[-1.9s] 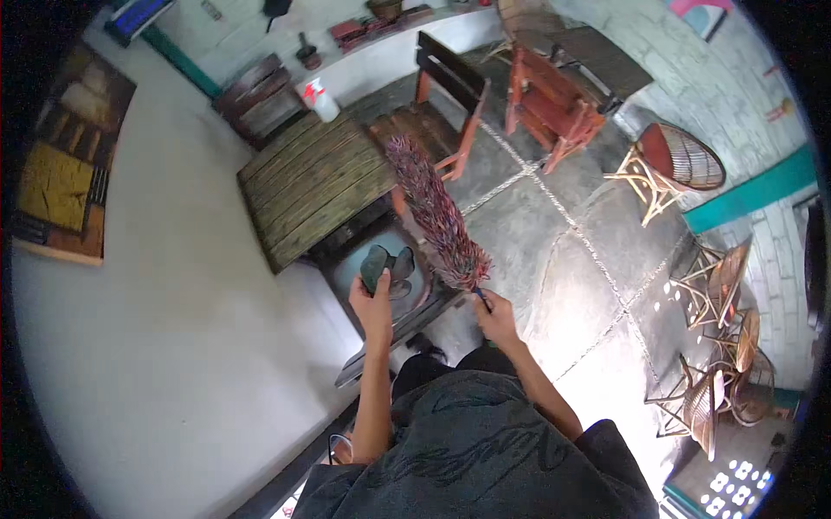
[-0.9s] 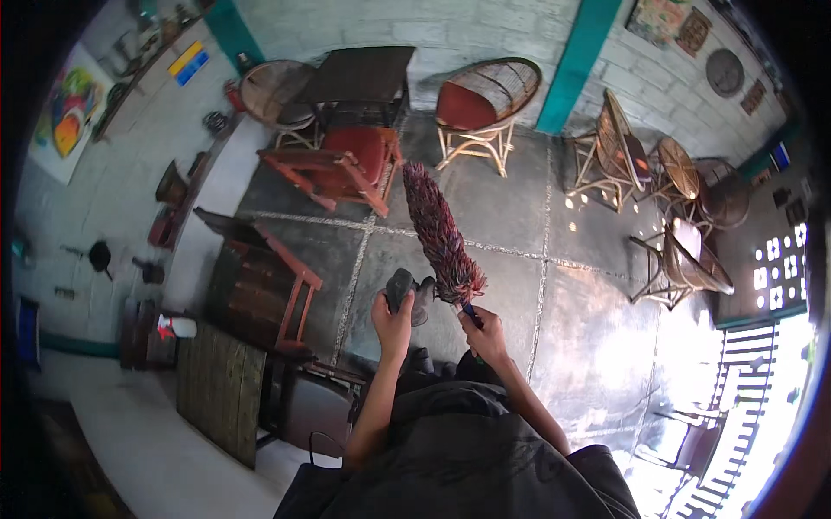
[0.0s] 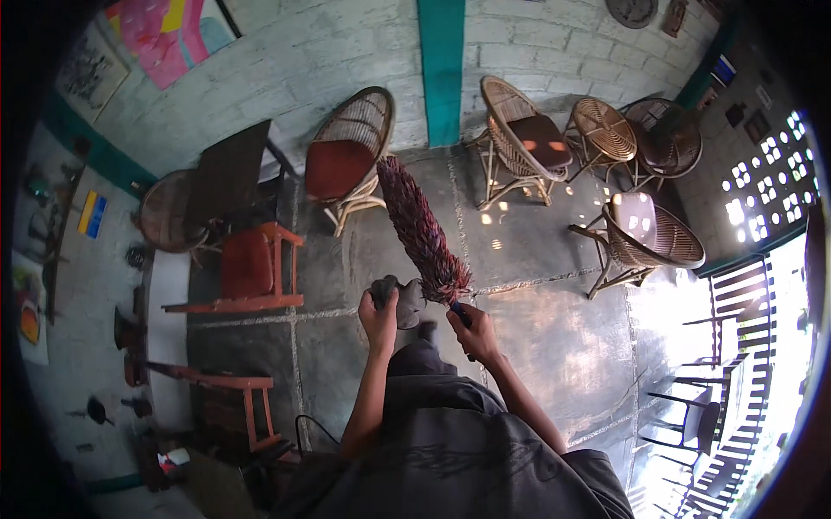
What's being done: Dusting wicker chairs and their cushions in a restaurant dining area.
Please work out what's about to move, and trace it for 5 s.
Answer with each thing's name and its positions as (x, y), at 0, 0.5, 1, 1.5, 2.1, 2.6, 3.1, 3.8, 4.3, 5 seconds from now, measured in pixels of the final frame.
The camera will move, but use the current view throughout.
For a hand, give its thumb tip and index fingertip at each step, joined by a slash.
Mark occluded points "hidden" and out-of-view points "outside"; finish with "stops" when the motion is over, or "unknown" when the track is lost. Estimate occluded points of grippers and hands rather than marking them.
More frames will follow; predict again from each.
red feather duster: (423, 236) (504, 176) (545, 156) (554, 168) (559, 186) (569, 179) (567, 181) (565, 181) (565, 177) (574, 178)
gray cleaning cloth: (397, 297) (470, 197) (513, 156) (535, 142) (529, 139) (539, 144) (543, 157) (541, 153) (549, 157) (552, 155)
left hand: (393, 290)/(388, 291) (476, 197)/(467, 199) (514, 153)/(508, 155) (532, 138)/(528, 140) (528, 135)/(522, 136) (537, 139)/(531, 141) (541, 153)/(535, 156) (542, 152)/(536, 154) (548, 155)/(543, 158) (552, 152)/(548, 156)
right hand: (451, 316)/(456, 323) (508, 244)/(507, 252) (562, 198)/(564, 209) (580, 194)/(584, 204) (586, 203)/(587, 206) (594, 189)/(594, 193) (597, 191)/(595, 193) (592, 190)/(590, 191) (593, 183)/(590, 185) (598, 184)/(596, 186)

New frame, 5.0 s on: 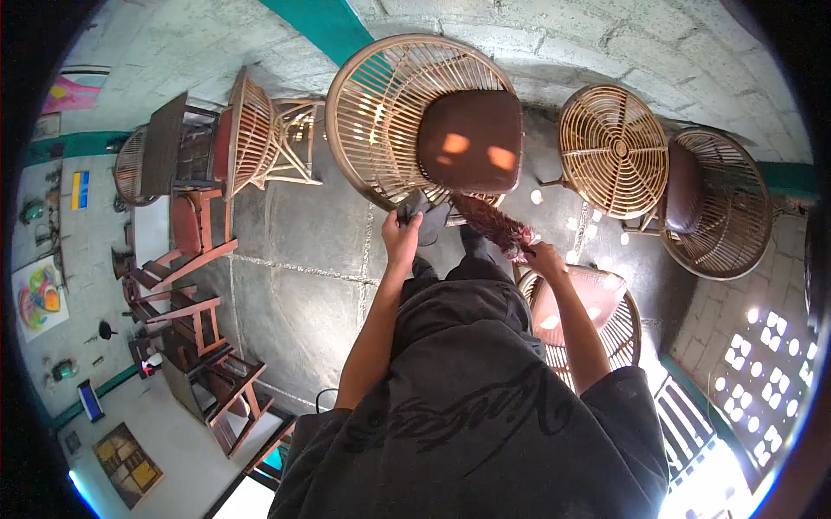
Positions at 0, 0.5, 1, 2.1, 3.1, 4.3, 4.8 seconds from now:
red feather duster: (493, 226) (471, 233) (448, 222) (438, 205) (436, 192) (412, 221) (465, 229)
gray cleaning cloth: (422, 214) (404, 228) (389, 219) (376, 203) (378, 181) (352, 163) (386, 189)
left hand: (420, 212)/(414, 214) (402, 221)/(397, 223) (386, 217)/(380, 220) (375, 208)/(371, 209) (375, 185)/(371, 187) (347, 158)/(342, 162) (385, 187)/(380, 189)
right hand: (524, 254)/(528, 250) (507, 277)/(510, 272) (486, 265)/(490, 260) (472, 249)/(475, 242) (441, 225)/(447, 227) (431, 271)/(441, 268) (479, 270)/(487, 270)

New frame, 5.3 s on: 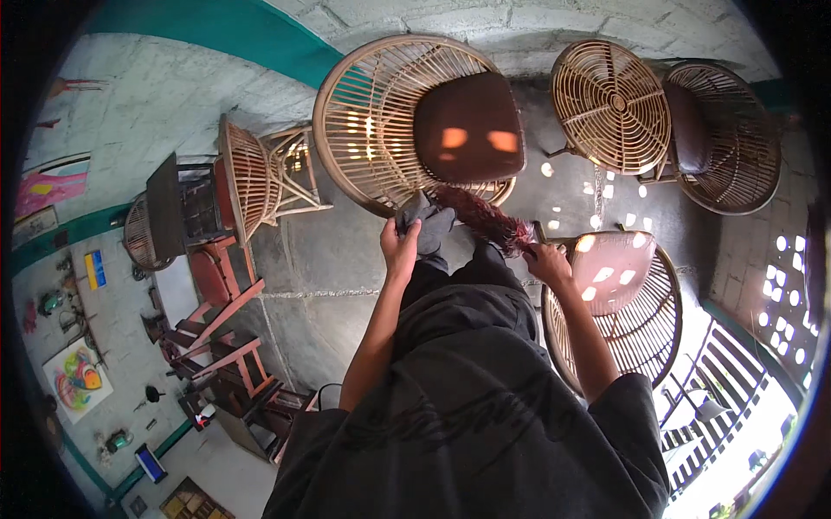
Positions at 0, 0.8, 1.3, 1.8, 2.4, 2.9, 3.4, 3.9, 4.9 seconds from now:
red feather duster: (487, 221) (496, 210) (476, 205) (458, 190) (438, 215) (418, 209) (424, 187) (399, 182) (422, 158)
gray cleaning cloth: (425, 221) (424, 219) (406, 229) (405, 208) (383, 204) (379, 213) (366, 185) (349, 168) (355, 145)
left hand: (417, 220)/(413, 220) (420, 224)/(415, 225) (402, 232)/(396, 234) (403, 218)/(397, 219) (383, 214)/(377, 220) (373, 215)/(368, 221) (361, 189)/(357, 192) (346, 170)/(343, 173) (348, 149)/(345, 151)
right hand: (528, 253)/(530, 249) (525, 238)/(527, 230) (512, 228)/(514, 225) (485, 210)/(489, 208) (475, 261)/(478, 257) (455, 261)/(457, 257) (439, 229)/(444, 229) (410, 240)/(416, 243) (420, 196)/(419, 207)

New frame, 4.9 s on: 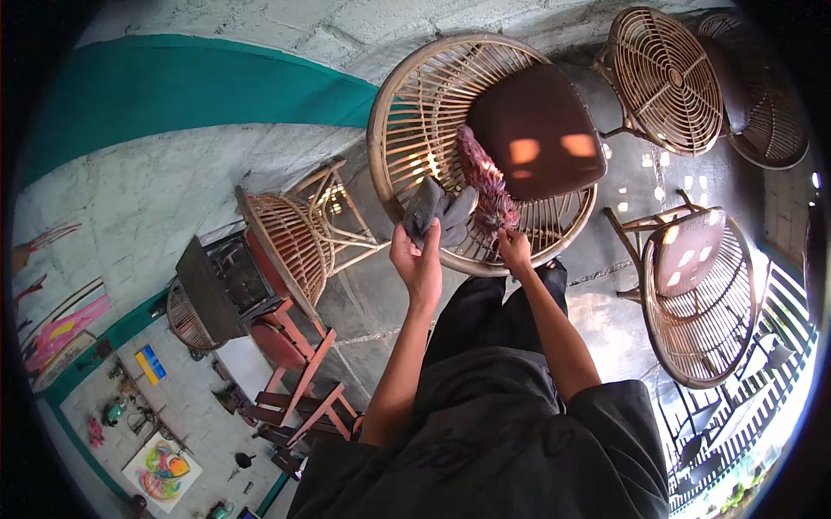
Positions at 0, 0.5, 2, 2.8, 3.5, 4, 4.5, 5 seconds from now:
red feather duster: (487, 184) (436, 169) (469, 107) (439, 145) (455, 171) (449, 172) (484, 177) (480, 182)
gray cleaning cloth: (438, 213) (421, 197) (462, 94) (428, 129) (418, 178) (410, 187) (427, 208) (433, 229)
left hand: (431, 222)/(426, 223) (414, 200)/(408, 205) (456, 89)/(449, 90) (413, 131)/(405, 128) (408, 179)/(401, 173) (403, 194)/(397, 190) (421, 220)/(416, 219) (426, 242)/(420, 241)
right hand: (498, 229)/(500, 241) (463, 255)/(466, 245) (496, 186)/(499, 177) (461, 228)/(458, 237) (484, 243)/(483, 243) (482, 245)/(483, 256) (501, 227)/(502, 236) (508, 234)/(508, 243)

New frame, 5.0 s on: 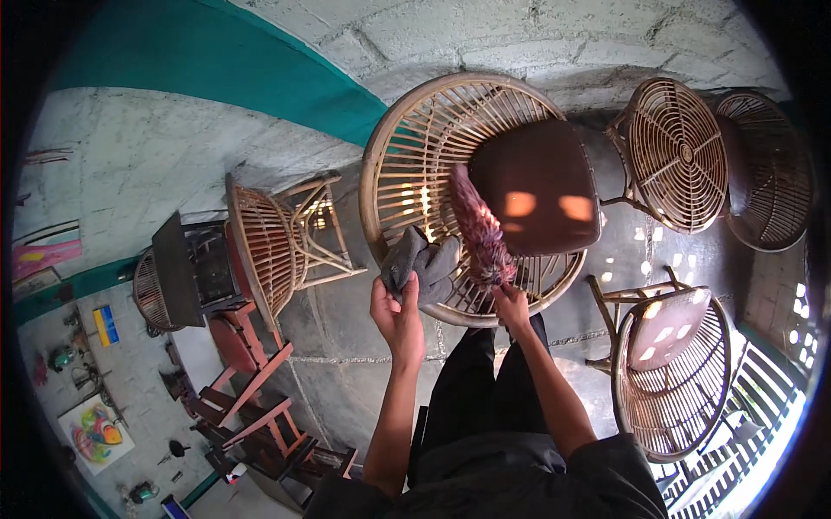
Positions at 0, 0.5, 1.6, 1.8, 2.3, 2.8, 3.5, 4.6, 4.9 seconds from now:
red feather duster: (479, 228) (449, 247) (554, 299) (551, 299) (578, 298) (567, 300) (557, 277) (502, 305) (494, 279)
gray cleaning cloth: (421, 265) (433, 289) (479, 330) (484, 334) (505, 340) (529, 336) (506, 333) (457, 313) (458, 304)
left hand: (410, 277)/(405, 273) (422, 286)/(416, 287) (479, 328)/(471, 326) (485, 339)/(476, 336) (507, 346)/(496, 345) (523, 337)/(515, 336) (505, 341)/(496, 342) (454, 320)/(447, 320) (455, 308)/(447, 312)
right hand: (495, 286)/(494, 295) (497, 326)/(496, 329) (581, 341)/(581, 334) (587, 339)/(587, 333) (607, 331)/(609, 324) (606, 327)/(605, 316) (586, 304)/(587, 295) (536, 356)/(539, 353) (512, 320)/(517, 315)

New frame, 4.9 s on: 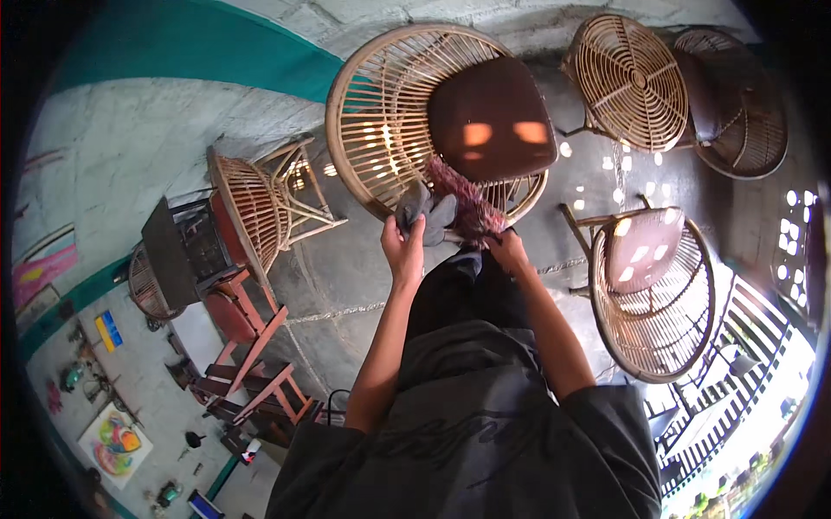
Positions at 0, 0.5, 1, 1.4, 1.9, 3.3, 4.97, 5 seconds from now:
red feather duster: (465, 201) (457, 209) (459, 212) (462, 185) (425, 189) (434, 125) (445, 106) (448, 117)
gray cleaning cloth: (425, 213) (425, 216) (424, 202) (422, 197) (416, 170) (428, 101) (437, 86) (435, 87)
left hand: (422, 216)/(416, 222) (422, 220)/(416, 218) (423, 211)/(415, 209) (420, 206)/(412, 201) (413, 178)/(407, 176) (427, 108)/(419, 118) (430, 87)/(424, 86) (428, 88)/(421, 88)
right hand: (486, 237)/(491, 234) (494, 265)/(497, 263) (490, 263)/(492, 260) (484, 230)/(486, 225) (464, 257)/(466, 245) (448, 190)/(450, 197) (426, 172)/(424, 182) (427, 173)/(426, 188)

